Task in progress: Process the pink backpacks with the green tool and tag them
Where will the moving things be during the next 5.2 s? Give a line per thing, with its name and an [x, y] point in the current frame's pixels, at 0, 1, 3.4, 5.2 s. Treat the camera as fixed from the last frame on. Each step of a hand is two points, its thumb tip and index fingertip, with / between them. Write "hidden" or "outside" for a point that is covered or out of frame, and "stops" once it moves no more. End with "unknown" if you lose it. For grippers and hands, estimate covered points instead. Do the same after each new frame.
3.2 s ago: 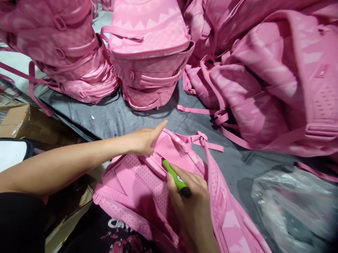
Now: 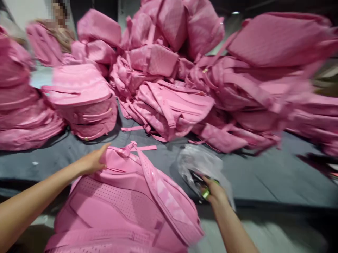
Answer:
pink patterned backpack: [124, 207] [119, 217] [130, 199] hidden
green pen-shaped tool: [208, 190] [160, 175] [101, 168] hidden
small black and pink tag: [196, 179] [139, 174] hidden hidden
left hand: [105, 165]/[110, 143] [128, 181]/[129, 172] [96, 178]/[93, 168] [69, 93]/[64, 81]
right hand: [201, 173]/[206, 178] [146, 169]/[146, 170] [100, 175]/[97, 172] unknown

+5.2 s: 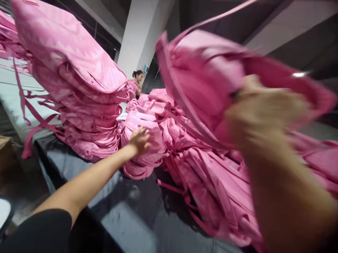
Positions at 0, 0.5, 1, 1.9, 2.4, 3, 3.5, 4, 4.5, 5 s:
pink patterned backpack: [214, 193] [214, 193] [224, 187] outside outside outside outside outside outside [133, 247]

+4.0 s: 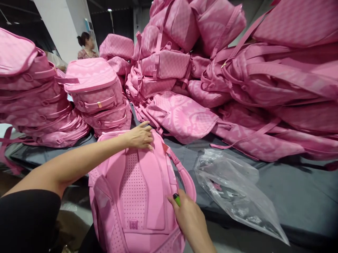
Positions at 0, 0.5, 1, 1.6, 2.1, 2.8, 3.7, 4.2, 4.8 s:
pink patterned backpack: [136, 193] [133, 188] [129, 180] [129, 177] [131, 177] [137, 179] [132, 187] [147, 222] [152, 216]
green pen-shaped tool: [177, 200] [181, 196] [180, 176] [175, 170] [173, 163] [170, 161] [178, 184] [159, 197] [160, 186]
left hand: [153, 150]/[149, 145] [157, 176]/[157, 166] [159, 173]/[157, 169] [157, 168]/[157, 168] [157, 168]/[156, 168] [159, 172]/[156, 168] [155, 176]/[146, 166] [135, 170]/[140, 167] [143, 179]/[152, 149]
right hand: [171, 196]/[175, 197] [197, 179]/[175, 182] [170, 167]/[170, 171] [165, 166]/[166, 172] [163, 162]/[165, 171] [161, 161]/[165, 170] [163, 174]/[167, 158] [151, 185]/[147, 175] [152, 181]/[153, 170]

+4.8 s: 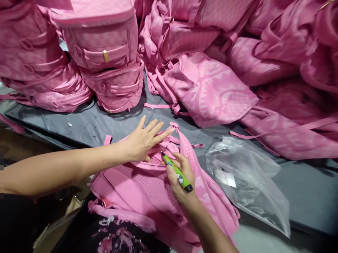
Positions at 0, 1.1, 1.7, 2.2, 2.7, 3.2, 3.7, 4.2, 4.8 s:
pink patterned backpack: [158, 193] [157, 177] [160, 177] [159, 177] [158, 182] [156, 182] [160, 177] [156, 171] [157, 174]
green pen-shaped tool: [177, 173] [170, 163] [172, 164] [174, 163] [169, 151] [162, 149] [161, 148] [185, 146] [166, 156]
left hand: [153, 159]/[172, 128] [150, 143]/[158, 123] [146, 143]/[157, 123] [143, 142]/[154, 122] [143, 140]/[151, 120] [144, 140]/[151, 121] [150, 143]/[165, 122] [151, 142]/[161, 122] [151, 138]/[158, 124]
right hand: [167, 164]/[169, 152] [164, 162]/[159, 156] [168, 162]/[161, 160] [170, 160]/[163, 159] [166, 149]/[167, 147] [161, 150]/[165, 145] [160, 150]/[164, 146] [178, 140]/[177, 140] [161, 155]/[158, 152]

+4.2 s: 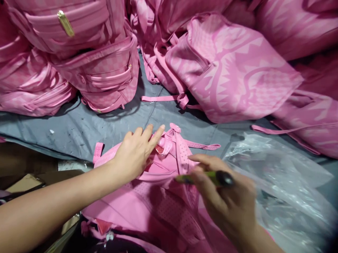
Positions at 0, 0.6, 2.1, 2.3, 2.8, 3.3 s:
pink patterned backpack: [158, 204] [160, 208] [165, 234] [159, 235] [155, 226] [145, 210]
green pen-shaped tool: [206, 179] [172, 180] [154, 197] [136, 194] [135, 193] [121, 187]
left hand: [150, 154]/[163, 127] [150, 149]/[159, 128] [125, 172]/[134, 130] [111, 168]/[129, 133] [110, 171]/[123, 134] [101, 165]/[104, 127]
right hand: [194, 167]/[190, 161] [166, 178]/[161, 173] [144, 192]/[140, 182] [132, 192]/[128, 183] [129, 193]/[125, 183] [115, 187]/[112, 177]

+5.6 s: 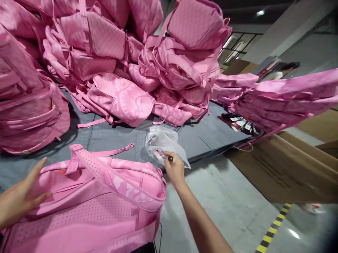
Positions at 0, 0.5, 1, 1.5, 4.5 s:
pink patterned backpack: [87, 207] [97, 200] [90, 212] [93, 227] outside
green pen-shaped tool: [170, 160] [159, 148] [164, 147] [86, 177] outside
small black and pink tag: hidden hidden [162, 145] [68, 183] hidden
left hand: [54, 184]/[46, 158] [57, 183]/[51, 159] [55, 181]/[50, 159] [55, 189]/[34, 162] outside
right hand: [167, 160]/[163, 156] [156, 147]/[157, 143] [167, 150]/[167, 148] [88, 176]/[73, 180] outside

